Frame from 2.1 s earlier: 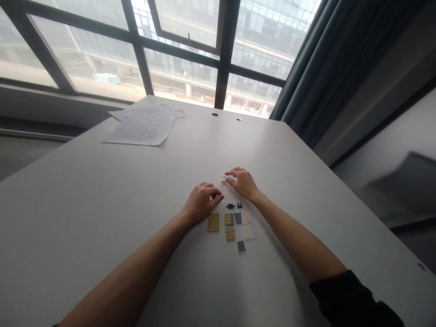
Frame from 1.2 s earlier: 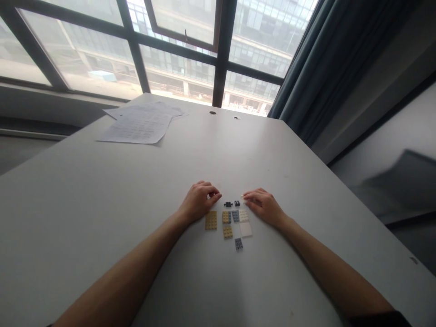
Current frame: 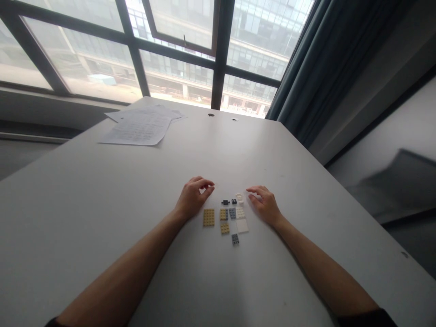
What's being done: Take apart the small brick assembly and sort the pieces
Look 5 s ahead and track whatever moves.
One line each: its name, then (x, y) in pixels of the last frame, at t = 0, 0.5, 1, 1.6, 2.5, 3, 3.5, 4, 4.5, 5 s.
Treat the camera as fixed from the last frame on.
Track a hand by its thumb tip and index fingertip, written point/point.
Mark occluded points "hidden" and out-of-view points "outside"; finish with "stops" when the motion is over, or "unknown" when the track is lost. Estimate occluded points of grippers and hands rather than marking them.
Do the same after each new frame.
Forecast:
small white brick pieces: (240, 198) (240, 198) (240, 198) (240, 198) (252, 196) (291, 195) (293, 198) stops
black axle brick: (225, 202) (225, 202) (225, 202) (225, 202) (225, 202) (225, 202) (225, 202) (224, 203) (236, 203) (271, 197)
small black brick: (234, 202) (234, 202) (234, 202) (234, 202) (234, 202) (234, 202) (234, 202) (233, 202) (243, 201) (261, 198)
left hand: (212, 187)/(214, 187) (190, 185)/(188, 187) (187, 193)/(184, 197) (192, 213)/(193, 206) (193, 219)/(196, 216) stops
right hand: (251, 196)/(246, 192) (258, 189)/(255, 188) (261, 189)/(258, 188) (255, 194)/(251, 193) (258, 203)/(251, 198) (298, 202)/(290, 197) (240, 215)/(242, 197) (215, 225)/(222, 202) (232, 223)/(234, 203) (272, 211)/(271, 197)

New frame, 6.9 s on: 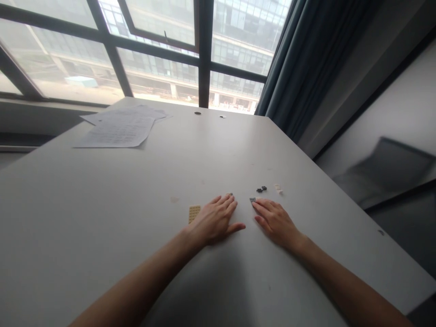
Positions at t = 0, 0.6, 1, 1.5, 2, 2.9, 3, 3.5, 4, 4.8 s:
set of long tan bricks: (194, 214) (194, 214) (194, 214) (194, 214) (200, 206) (260, 200) stops
set of blue-gray bricks: (253, 201) (274, 197) stops
flat white tiles: (228, 220) (228, 220) (228, 220) (228, 220) (233, 219) (285, 210) stops
set of short tan bricks: (211, 224) (211, 224) (211, 224) (211, 224) (211, 224) (211, 224) (211, 224) (212, 225) (238, 219) (276, 212)
set of small dark gray bricks: (221, 233) (221, 233) (221, 233) (221, 233) (221, 233) (221, 233) (221, 233) (221, 233) (257, 226) (283, 228)
left hand: (246, 227)/(238, 205) (290, 234)/(276, 204) (290, 232)/(281, 203) (194, 235)/(203, 200) (196, 242)/(206, 208) (275, 232)/(269, 200) (265, 220)/(261, 190) (196, 273)/(213, 224) (233, 263)/(242, 221) (264, 238)/(263, 196)
right hand: (257, 216)/(252, 205) (282, 210)/(275, 200) (283, 210)/(276, 200) (265, 225)/(258, 209) (237, 245)/(231, 221) (289, 229)/(283, 210) (293, 227)/(287, 208) (227, 270)/(225, 234) (260, 253)/(255, 230) (297, 240)/(293, 222)

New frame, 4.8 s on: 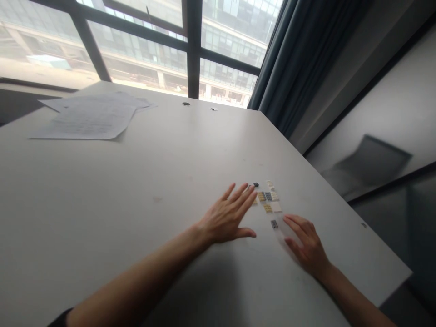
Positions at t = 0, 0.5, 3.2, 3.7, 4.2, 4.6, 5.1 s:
set of long tan bricks: (251, 199) (251, 199) (251, 199) (251, 199) (151, 216) (60, 241) (60, 243)
right hand: (288, 237)/(285, 219) (293, 230)/(290, 190) unknown

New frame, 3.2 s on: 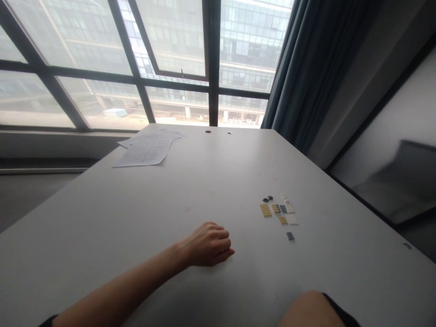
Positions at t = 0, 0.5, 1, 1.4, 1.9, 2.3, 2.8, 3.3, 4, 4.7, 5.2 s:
set of long tan bricks: (266, 210) (266, 210) (185, 220) (132, 232) (132, 234) (135, 237) hidden hidden hidden hidden (125, 234)
left hand: (232, 250)/(220, 252) (200, 241)/(206, 237) (165, 245)/(166, 217) (144, 240)/(145, 215) (142, 259)/(141, 219) (152, 252)/(154, 217) (151, 228)/(147, 210) (154, 232)/(155, 211) (152, 232)/(151, 210) (152, 228)/(156, 210) (96, 213)/(109, 204)

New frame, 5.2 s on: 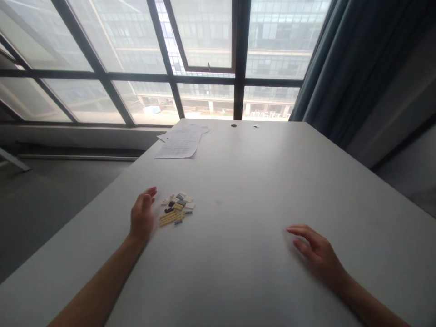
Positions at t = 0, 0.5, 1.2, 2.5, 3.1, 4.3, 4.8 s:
set of long tan bricks: (170, 218) (170, 218) (170, 218) hidden (234, 204) (238, 201) (238, 201)
left hand: (148, 196)/(155, 189) (211, 265)/(212, 206) (236, 291)/(248, 242) (242, 201)/(245, 188) (231, 210)/(232, 192) (232, 200)/(230, 197) (241, 194)/(242, 193)
right hand: (295, 241)/(287, 233) (327, 263)/(294, 204) (274, 289)/(256, 239) (240, 214)/(251, 191) (233, 217)/(233, 189) (256, 206)/(255, 194) (253, 211)/(249, 202)

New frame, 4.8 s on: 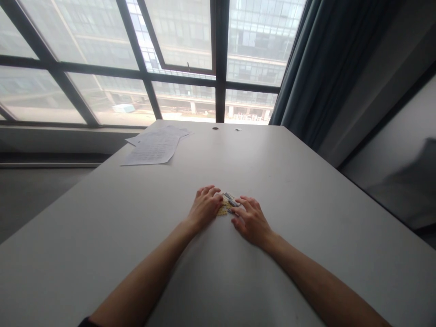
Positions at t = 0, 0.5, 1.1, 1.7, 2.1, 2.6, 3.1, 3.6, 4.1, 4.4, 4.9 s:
small tan brick assembly: hidden (222, 222) (221, 225) (221, 227) (220, 230) (218, 229) (212, 234) stops
left hand: (222, 201)/(223, 201) (218, 224)/(218, 224) (216, 228)/(216, 223) (215, 233)/(218, 228) (215, 229)/(216, 230) (220, 235)/(221, 223) (213, 237)/(212, 232) stops
right hand: (234, 219)/(231, 210) (226, 220)/(226, 219) (224, 226)/(226, 222) (224, 228)/(224, 223) (224, 232)/(223, 226) (221, 234)/(223, 221) (232, 221)/(231, 216) (238, 212)/(234, 208) (237, 212)/(233, 205) (225, 216)/(221, 214) (236, 205)/(233, 204)

